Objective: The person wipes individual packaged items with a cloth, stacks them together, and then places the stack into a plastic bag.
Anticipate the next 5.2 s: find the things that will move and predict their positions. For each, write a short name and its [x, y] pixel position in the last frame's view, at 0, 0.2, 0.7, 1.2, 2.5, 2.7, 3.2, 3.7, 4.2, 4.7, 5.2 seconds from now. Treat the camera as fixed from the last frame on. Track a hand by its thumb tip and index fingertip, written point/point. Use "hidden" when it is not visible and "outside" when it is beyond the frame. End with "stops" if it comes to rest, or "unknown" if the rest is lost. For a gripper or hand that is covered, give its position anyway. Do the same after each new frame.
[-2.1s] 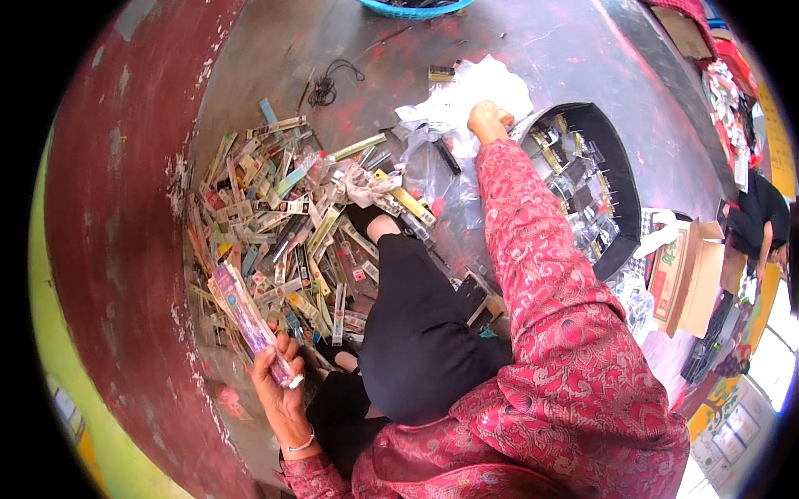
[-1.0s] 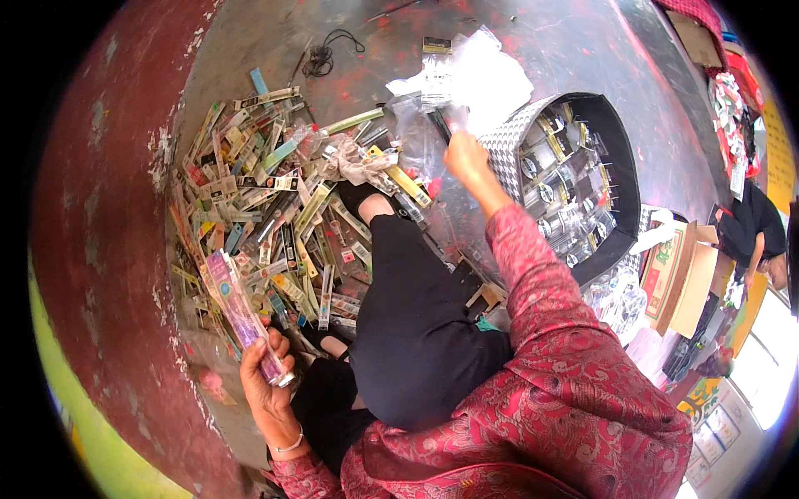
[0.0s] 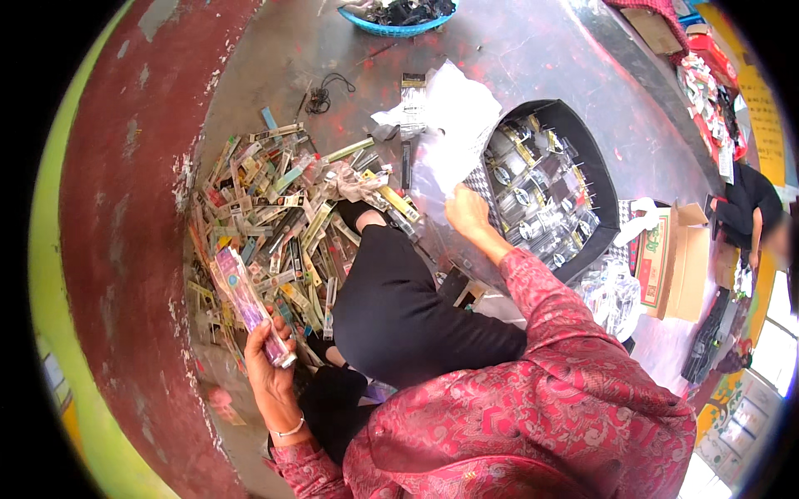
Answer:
stack of purple-fronted pen refill packets: [253, 307] [241, 309] [164, 381] [157, 420] [155, 389] [153, 381] [153, 391] [155, 357] [174, 362] [162, 350] [161, 354]
clear plastic bag: [447, 162] [467, 191] [326, 245] [260, 361] [213, 318] [215, 321] [204, 317] [179, 314] [163, 322] [227, 264] [242, 315]
left hand: [265, 324]/[269, 308] [263, 324]/[262, 306] [217, 401]/[179, 333] [205, 430]/[194, 406] [192, 381]/[180, 376] [191, 376]/[178, 372] [186, 376]/[173, 373] [173, 346]/[174, 337] [192, 358]/[183, 344] [174, 351]/[177, 323] [211, 349]/[201, 336]
right hand: [451, 197]/[458, 197] [483, 164]/[487, 162] [233, 317]/[249, 300] [178, 403]/[180, 398] [176, 322]/[210, 311] [206, 358]/[224, 341] [200, 355]/[207, 339] [179, 346]/[186, 332] [141, 314]/[152, 297] [179, 345]/[179, 325] [191, 327]/[203, 311]

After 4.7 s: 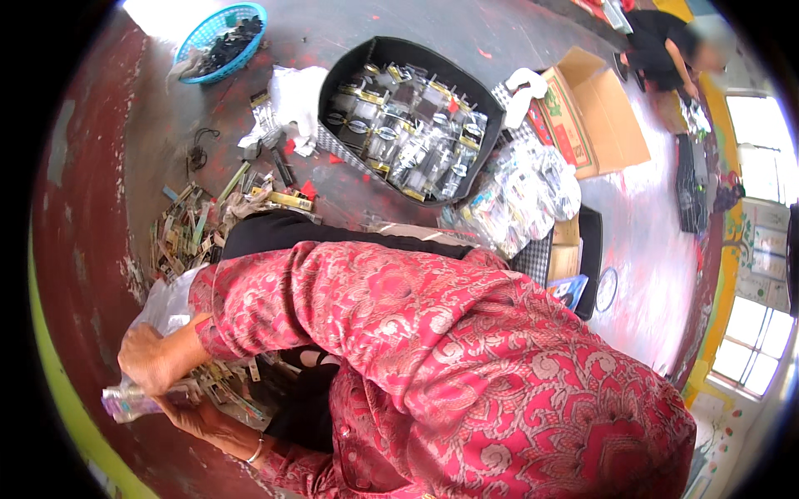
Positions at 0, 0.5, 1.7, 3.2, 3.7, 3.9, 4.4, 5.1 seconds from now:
stack of purple-fronted pen refill packets: [147, 399] [139, 394] [167, 429] [142, 406] [126, 426] [137, 389] [151, 394] [180, 352]
clear plastic bag: [169, 312] [178, 357] [152, 348] [180, 372] [164, 344] [160, 347] [160, 347] [155, 361]
left hand: [153, 394]/[153, 375] [164, 370]/[159, 367] [167, 401]/[166, 404] [172, 399]/[163, 391] [167, 421]/[157, 417] [178, 395]/[158, 379] [192, 406]/[180, 384] [226, 391]/[220, 373]
right hand: [150, 383]/[147, 369] [144, 357]/[150, 344] [115, 288]/[122, 287] [144, 352]/[145, 349] [131, 348]/[141, 356] [120, 345]/[127, 355] [116, 346]/[123, 348] [113, 339]/[121, 344]

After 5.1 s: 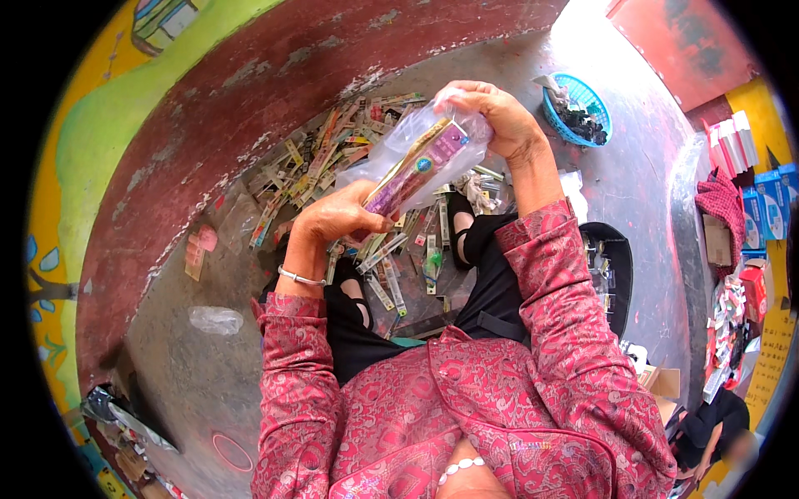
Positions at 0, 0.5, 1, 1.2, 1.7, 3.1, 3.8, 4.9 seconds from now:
stack of purple-fronted pen refill packets: [415, 171] [385, 173] [362, 154] [366, 149] [327, 140] [397, 198] [387, 191] [404, 145]
clear plastic bag: [424, 147] [444, 160] [416, 129] [417, 134] [416, 147] [405, 195] [425, 210] [404, 168]
left hand: [388, 228]/[395, 217] [370, 233]/[393, 196] [362, 204]/[371, 177] [365, 203]/[378, 170] [342, 179]/[355, 167] [392, 225]/[386, 202] [385, 216]/[386, 202] [339, 178]/[349, 168]
right hand: [449, 98]/[436, 104] [446, 110]/[440, 108] [463, 96]/[449, 65] [460, 97]/[460, 100] [455, 87]/[448, 98] [382, 152]/[386, 162] [398, 201]/[388, 170] [431, 157]/[434, 132]

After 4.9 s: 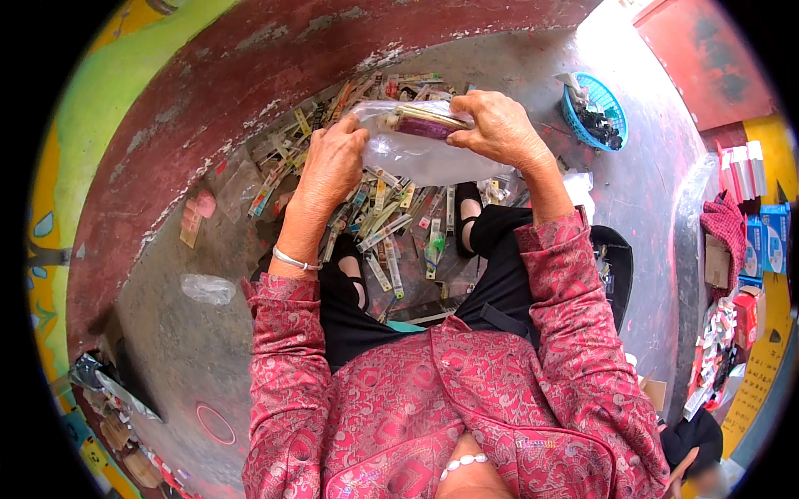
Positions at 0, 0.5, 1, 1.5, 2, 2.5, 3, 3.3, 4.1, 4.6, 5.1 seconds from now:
stack of purple-fronted pen refill packets: [424, 124] [443, 128] [451, 154] [471, 154] [545, 195] [524, 238] [527, 219] [526, 210] hidden hidden hidden
clear plastic bag: [422, 147] [434, 128] [460, 138] [484, 142] [559, 185] [535, 232] [538, 205] [539, 195] stops
left hand: [353, 150]/[364, 141] [379, 136]/[382, 133] [380, 145]/[389, 141] [411, 153]/[416, 143] [529, 202]/[525, 200] [532, 240]/[548, 232] [478, 204]/[477, 189] [425, 183]/[423, 164] [366, 125]/[359, 99] [279, 118]/[270, 90] [252, 142]/[245, 121]
right hand: [453, 139]/[459, 114] [469, 129]/[472, 108] [525, 103]/[526, 93] [527, 111]/[527, 113] [579, 159]/[579, 163] [560, 211]/[558, 207] [565, 189]/[567, 184] [519, 230]/[520, 225] [558, 170]/[561, 172] [424, 164]/[428, 154] [375, 245]/[376, 240]

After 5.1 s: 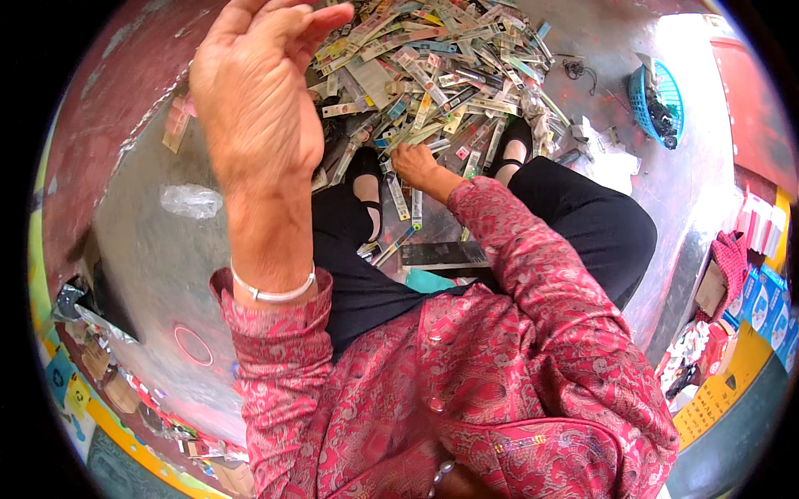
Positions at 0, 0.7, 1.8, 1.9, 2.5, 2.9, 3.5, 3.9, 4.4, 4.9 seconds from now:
bunch of white and green pen refill packets: [415, 137] [394, 109] [409, 125] [406, 124] [410, 152] [419, 106] [432, 153] [434, 125] [405, 157] [435, 157]
left hand: outside outside outside outside [338, 7]/outside outside [363, 3]/outside outside [366, 27]/outside [338, 15]/outside
right hand: [401, 166]/[403, 160] [402, 121]/[403, 114] [399, 119]/[402, 111] [399, 116]/[404, 109] [399, 154]/[400, 145] [406, 104]/[408, 101] [423, 146]/[429, 145] [417, 122]/[420, 123] [398, 175]/[426, 163] [433, 160]/[436, 154]

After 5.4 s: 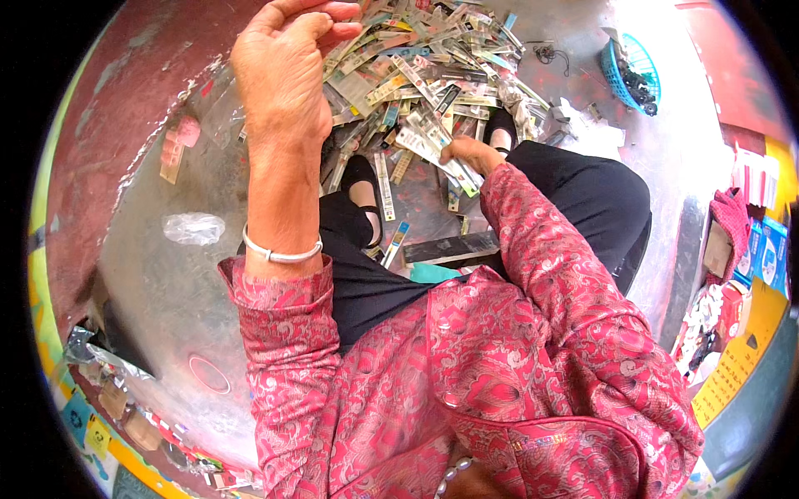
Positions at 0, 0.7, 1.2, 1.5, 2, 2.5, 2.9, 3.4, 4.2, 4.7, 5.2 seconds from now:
bunch of white and green pen refill packets: [439, 155] [497, 27] [510, 11] [523, 18] [511, 22] [497, 28] [492, 30] [553, 26] [564, 10] [530, 8] outside
pink and white pen refill packets: [424, 146] [459, 6] outside outside outside outside [434, 9] [417, 10] [455, 32] [451, 34] [432, 29]
left hand: [315, 17]/outside [447, 13]/[457, 21] [475, 22]/outside [469, 25]/outside [484, 33]/[488, 11] [476, 14]/[486, 13] [470, 22]/[472, 11] [446, 7]/[455, 2] [491, 37]/[494, 18] [486, 28]/[491, 29] [476, 35]/[471, 19]
right hand: [444, 157]/[441, 152] [485, 37]/[465, 18] [499, 26]/[477, 3] [505, 21]/[492, 9] [486, 13]/[477, 3] [478, 11]/[457, 13] [483, 2]/[455, 11] outside outside [496, 12]/[498, 20] [511, 26]/outside

